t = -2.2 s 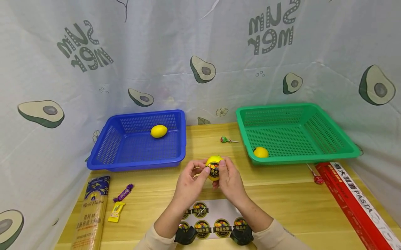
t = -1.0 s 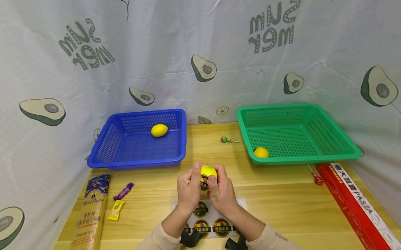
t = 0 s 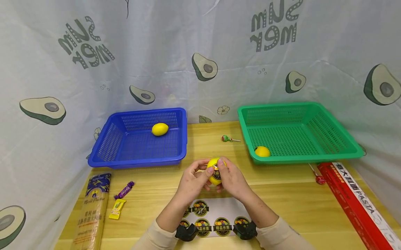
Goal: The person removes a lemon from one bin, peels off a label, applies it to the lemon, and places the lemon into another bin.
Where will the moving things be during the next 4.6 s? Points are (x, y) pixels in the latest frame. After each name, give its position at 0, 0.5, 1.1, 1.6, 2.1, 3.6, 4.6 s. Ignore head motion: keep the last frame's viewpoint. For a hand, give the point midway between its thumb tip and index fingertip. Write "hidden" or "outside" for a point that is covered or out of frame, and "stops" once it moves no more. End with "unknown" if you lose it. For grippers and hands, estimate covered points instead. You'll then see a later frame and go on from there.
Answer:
yellow lemon: (216, 171) (215, 168) (209, 173) (213, 172) (214, 175) (227, 165) (261, 132)
left hand: (221, 166) (218, 165) (214, 168) (211, 161) (219, 167) (237, 164) (269, 132)
right hand: (222, 164) (222, 161) (219, 166) (224, 164) (223, 167) (302, 155) (301, 156)

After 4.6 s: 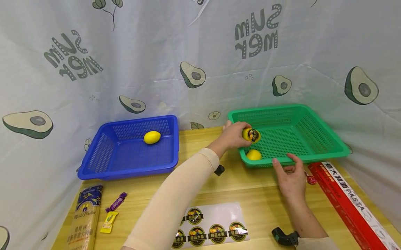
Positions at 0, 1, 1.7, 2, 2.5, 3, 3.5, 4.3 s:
yellow lemon: (251, 135) (244, 129) stops
yellow lemon: (152, 138) (152, 138) (152, 138) (152, 138) (152, 135) (152, 137) (149, 132) (163, 195)
left hand: (259, 135) (224, 152) (159, 134) (158, 131) (161, 134) (160, 136) (157, 133) (173, 195)
right hand: (291, 157) (270, 161) (185, 155) (178, 151) stops

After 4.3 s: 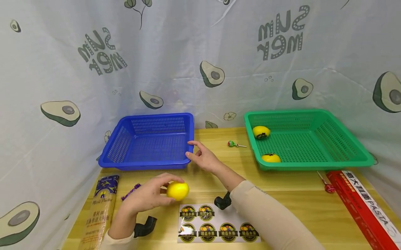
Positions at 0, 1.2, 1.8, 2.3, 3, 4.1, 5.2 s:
yellow lemon: (178, 190) (222, 184) (220, 178) stops
round black and gold sticker: (206, 212) (206, 212) (206, 212) (211, 212) (211, 209) (218, 187) (219, 179)
left hand: (187, 191) (232, 185) (209, 212) (209, 218) (210, 219) (222, 196) (229, 190)
right hand: (195, 148) (242, 215) (223, 212) (217, 212) (222, 207) (230, 186) (225, 173)

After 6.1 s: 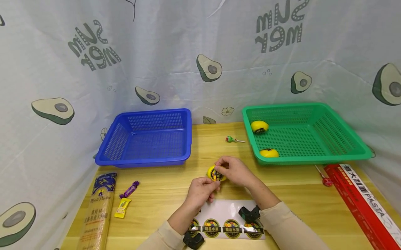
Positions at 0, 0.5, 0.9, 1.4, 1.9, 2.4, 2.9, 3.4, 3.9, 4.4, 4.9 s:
yellow lemon: (217, 174) (217, 173) (218, 168) (213, 165) (210, 168) (210, 170) (219, 171) (219, 172) (213, 176) (214, 178) (221, 176)
round black and gold sticker: (217, 175) (217, 175) (216, 168) (212, 167) (210, 168) (209, 170) (221, 174) (220, 175) (218, 178) (215, 180) (222, 177)
left hand: (227, 186) (225, 185) (220, 174) (226, 164) (222, 162) (212, 160) (224, 164) (225, 164) (228, 169) (218, 165) (229, 172)
right hand: (223, 169) (223, 168) (227, 160) (226, 161) (222, 163) (221, 163) (221, 165) (229, 163) (223, 169) (224, 166) (230, 159)

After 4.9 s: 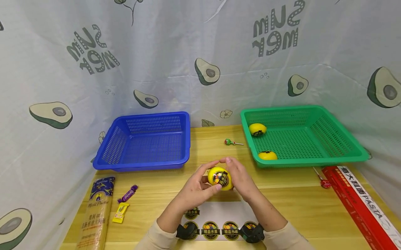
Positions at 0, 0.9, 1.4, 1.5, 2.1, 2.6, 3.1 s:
yellow lemon: (220, 178) (218, 175) (218, 173) (218, 174) (237, 155) (265, 133) (265, 140)
round black and gold sticker: (221, 179) (218, 175) (217, 174) (217, 175) (237, 155) (267, 132) (267, 139)
left hand: (228, 175) (228, 177) (227, 176) (227, 176) (247, 156) (275, 134) (273, 139)
right hand: (229, 161) (226, 167) (249, 167) (262, 167) (302, 157) stops

